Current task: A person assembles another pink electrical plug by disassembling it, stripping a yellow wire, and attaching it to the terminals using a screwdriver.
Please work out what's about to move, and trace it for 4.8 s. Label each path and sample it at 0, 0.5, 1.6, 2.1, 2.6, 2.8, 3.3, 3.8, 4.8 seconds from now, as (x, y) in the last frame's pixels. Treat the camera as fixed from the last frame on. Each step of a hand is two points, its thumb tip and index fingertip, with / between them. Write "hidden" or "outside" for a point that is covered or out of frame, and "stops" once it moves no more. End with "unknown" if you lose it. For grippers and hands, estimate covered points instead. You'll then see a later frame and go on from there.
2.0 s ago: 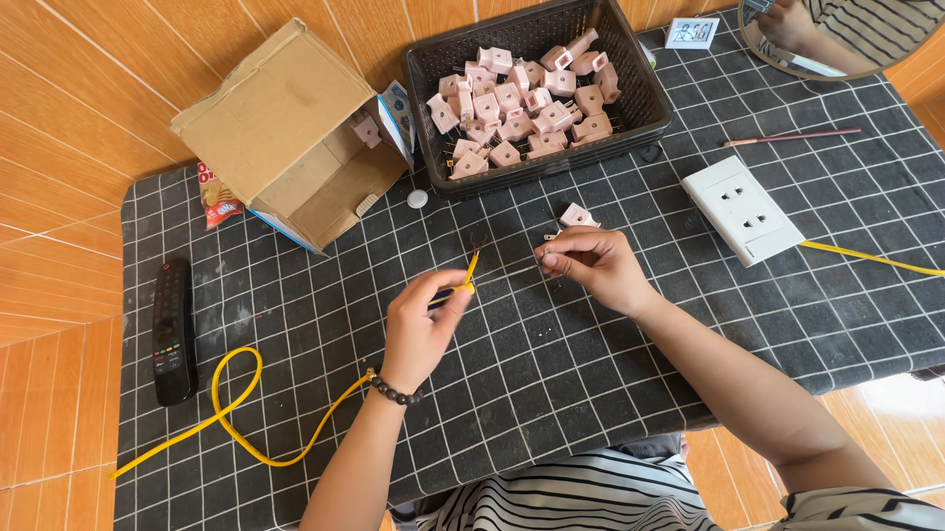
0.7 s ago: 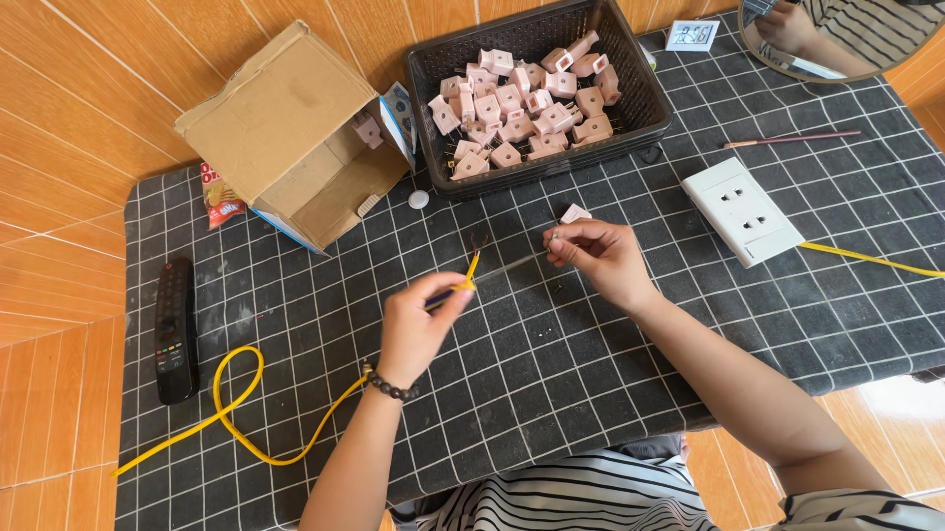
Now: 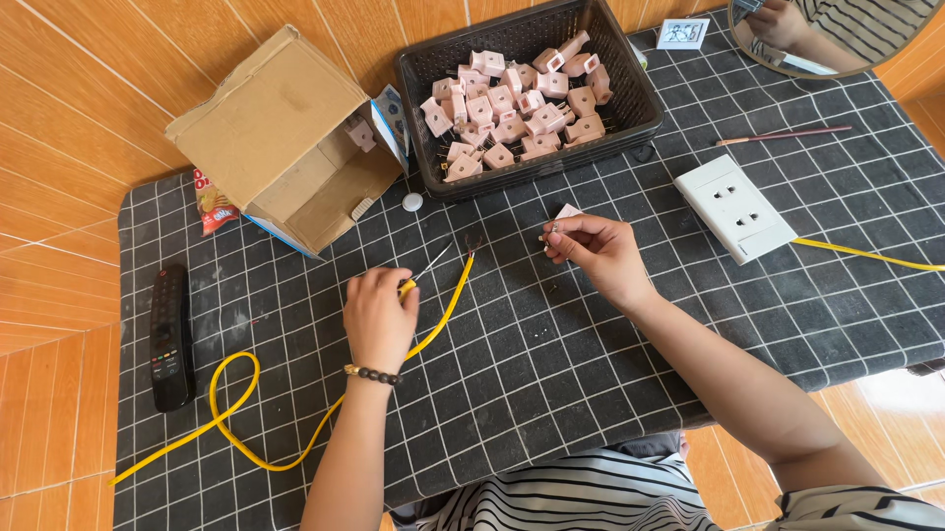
metal plug pin: (549, 236) (547, 236) (534, 278) (529, 280) (519, 289) (518, 292) (514, 294) stops
left hand: (412, 290)/(406, 275) (465, 308)/(465, 285) (509, 330)/(526, 315) (507, 313)/(509, 306) (509, 313)/(510, 317) (509, 314)/(510, 318) (503, 308)/(505, 312) stops
right hand: (550, 237)/(546, 230) (549, 238)/(545, 232) (535, 280)/(529, 269) (533, 281)/(526, 271) (524, 292)/(517, 280) (522, 295)/(514, 285) (521, 299)/(513, 288) (515, 304)/(510, 293) (515, 308)/(512, 296)

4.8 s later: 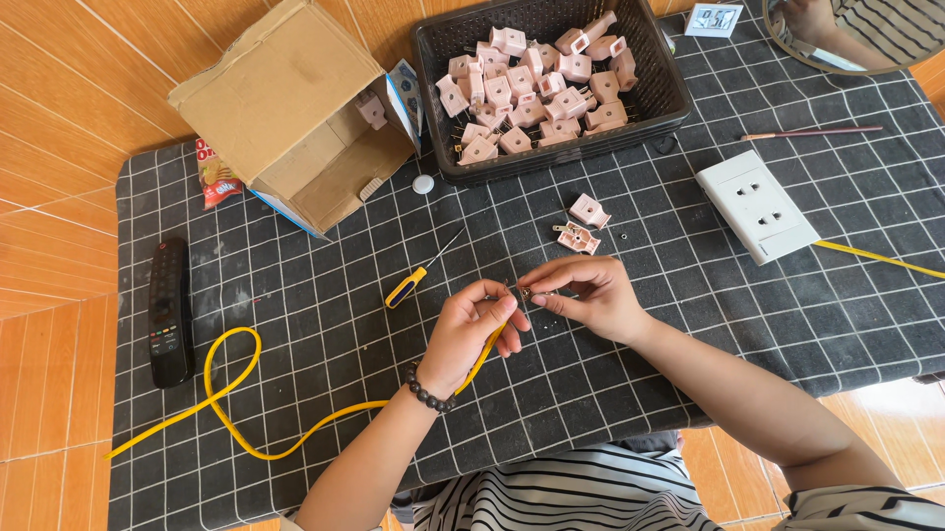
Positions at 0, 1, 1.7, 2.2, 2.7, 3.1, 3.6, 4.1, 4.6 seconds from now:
yellow-handled screwdriver: (422, 270) (422, 270) (422, 270) (422, 270) (422, 270) (422, 270) (421, 267) (453, 264) (463, 280)
yellow cable: (272, 457) (271, 455) (273, 455) (271, 456) (269, 456) (277, 453) (285, 445) stops
metal plug pin: (530, 294) (527, 293) (533, 295) (533, 298) (535, 298) (539, 272) (557, 255) stops
left hand: (514, 300)/(517, 303) (514, 301)/(517, 303) (517, 303)/(517, 306) (523, 312)/(520, 310) (522, 310)/(520, 308) (453, 277)/(446, 258) (417, 274)/(416, 252) (451, 278)/(442, 260) (445, 281)/(452, 276)
right hand: (529, 301)/(527, 289) (529, 301)/(527, 287) (531, 299)/(531, 290) (534, 301)/(534, 292) (534, 307)/(532, 295) (542, 275)/(537, 266) (558, 256)/(556, 245) (560, 250)/(560, 240) (553, 258)/(554, 247)

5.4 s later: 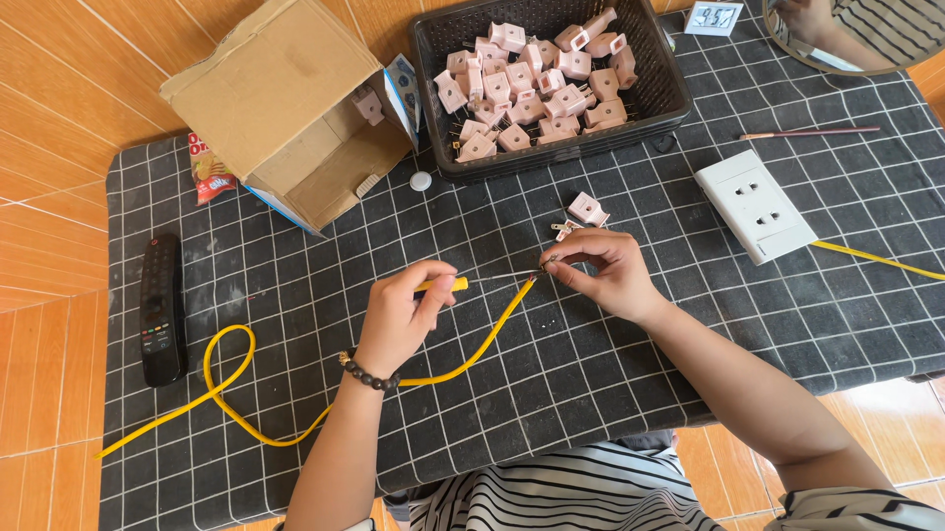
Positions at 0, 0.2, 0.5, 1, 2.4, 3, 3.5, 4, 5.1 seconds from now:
yellow-handled screwdriver: (465, 282) (465, 279) (466, 280) (472, 280) (469, 290) (471, 291) (488, 313) (482, 300) (489, 306)
left hand: (446, 276)/(454, 274) (456, 283)/(467, 282) (454, 283)/(464, 277) (458, 287)/(473, 285) (463, 294)/(470, 277) (466, 302)/(475, 280) (506, 320)/(500, 305) (495, 302)/(488, 295) (500, 311)/(495, 300)
right hand: (545, 268)/(543, 258) (543, 266)/(540, 257) (543, 266)/(542, 255) (548, 263)/(547, 254) (546, 268)/(544, 261) (551, 264)/(550, 255) (555, 252)/(552, 244) (554, 253)/(551, 244) (564, 237)/(565, 228)

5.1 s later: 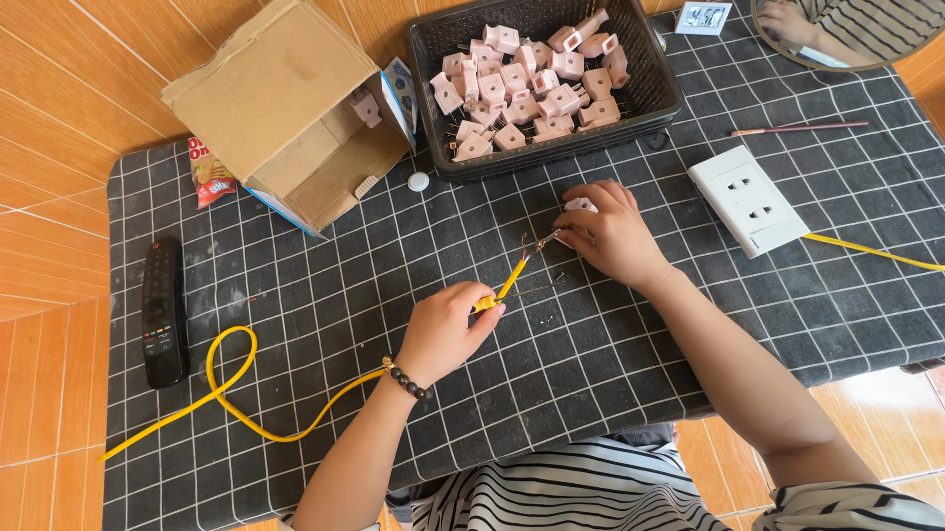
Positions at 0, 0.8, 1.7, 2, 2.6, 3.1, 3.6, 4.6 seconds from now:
yellow-handled screwdriver: (489, 302) (479, 293) (488, 284) stops
metal plug pin: hidden (582, 201) (585, 207) (579, 211) (573, 219) (567, 225) (564, 233) (562, 236)
left hand: (499, 307)/(494, 297) (485, 300)/(481, 282) (482, 293)/(486, 269) (479, 291)/(483, 272) (484, 289)/(485, 273) (486, 291)/(489, 275) (486, 292)/(491, 276) (480, 287)/(483, 273)
right hand: (561, 234)/(562, 225) (579, 204)/(567, 193) (583, 208)/(578, 208) (582, 211)/(577, 206) (578, 217)/(572, 213) (572, 223)/(568, 218) (567, 229)/(564, 222) (565, 235)/(561, 227)

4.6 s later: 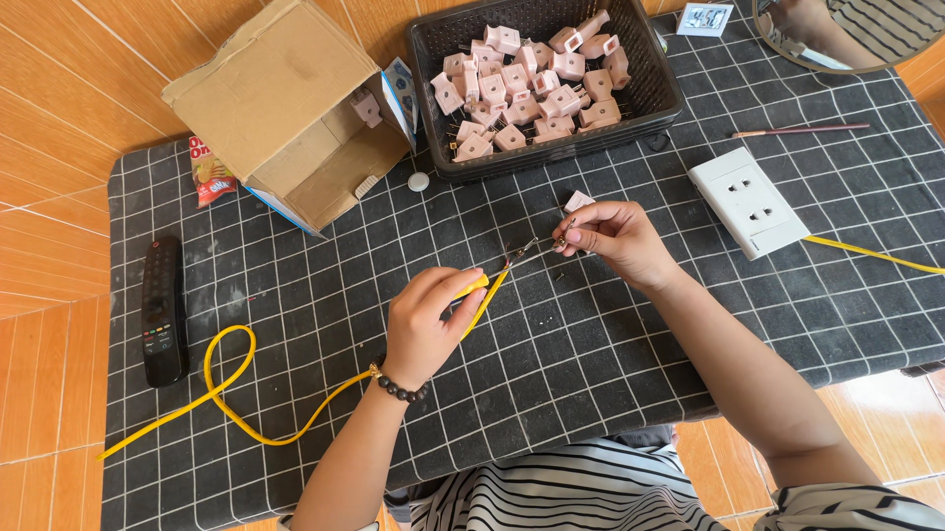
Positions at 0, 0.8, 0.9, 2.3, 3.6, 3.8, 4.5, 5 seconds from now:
yellow-handled screwdriver: (486, 279) (483, 278) (481, 279) (482, 275) (435, 268) stops
metal plug pin: (563, 236) (553, 251) (553, 250) (554, 242) (561, 225) (563, 220) (565, 251) (565, 269)
left hand: (480, 286)/(483, 273) (472, 283)/(482, 273) (468, 281)/(478, 271) (473, 284)/(481, 263) (503, 304)/(504, 280) (494, 309)/(497, 280) (492, 298)/(495, 266) (487, 301)/(498, 259)
right hand: (565, 235)/(561, 227) (557, 249)/(557, 243) (556, 249)/(556, 242) (553, 248)/(554, 238) (559, 232)/(560, 226) (559, 230)/(560, 226) (563, 247)/(561, 252) (566, 267)/(561, 269)

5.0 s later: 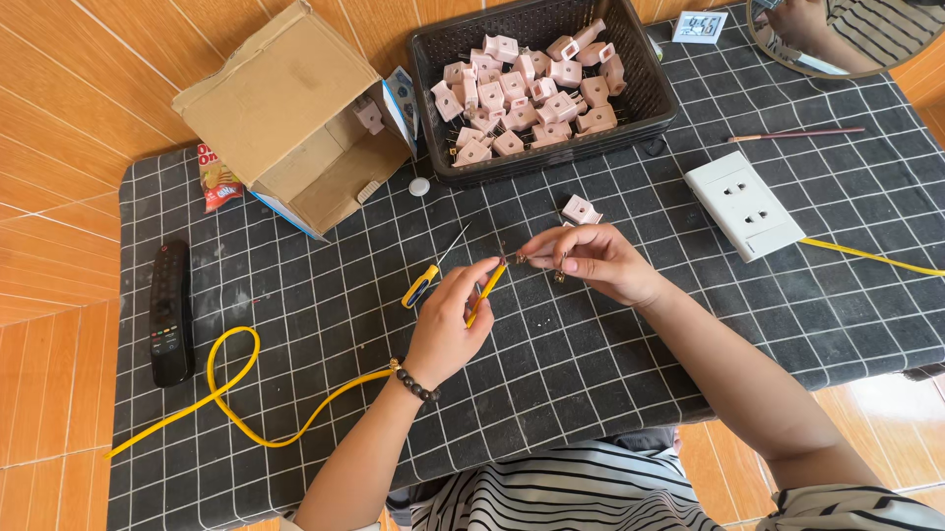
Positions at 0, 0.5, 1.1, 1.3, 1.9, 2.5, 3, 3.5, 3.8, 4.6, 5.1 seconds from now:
metal plug pin: (532, 258) (534, 268) (555, 300) (555, 295) (558, 303) (561, 305) (557, 297) (556, 297) (554, 297) (559, 296) (563, 296)
metal plug pin: (560, 268) (560, 271) (553, 266) (543, 280) stops
left hand: (485, 300)/(495, 260) (481, 307)/(514, 275) (495, 325)/(531, 295) (494, 326)/(533, 294) (496, 329)/(535, 299) (497, 332)/(535, 303) (504, 330)/(537, 296) (512, 327)/(539, 296) (513, 327)/(538, 296) (512, 330)/(537, 299) (521, 335)/(543, 300)
right hand: (560, 266)/(556, 269) (562, 268)/(559, 270) (554, 266)/(550, 258) (545, 280)/(541, 273) (540, 285)/(539, 278) (539, 285)/(536, 277) (535, 281)/(535, 271) (535, 280)/(536, 269) stops

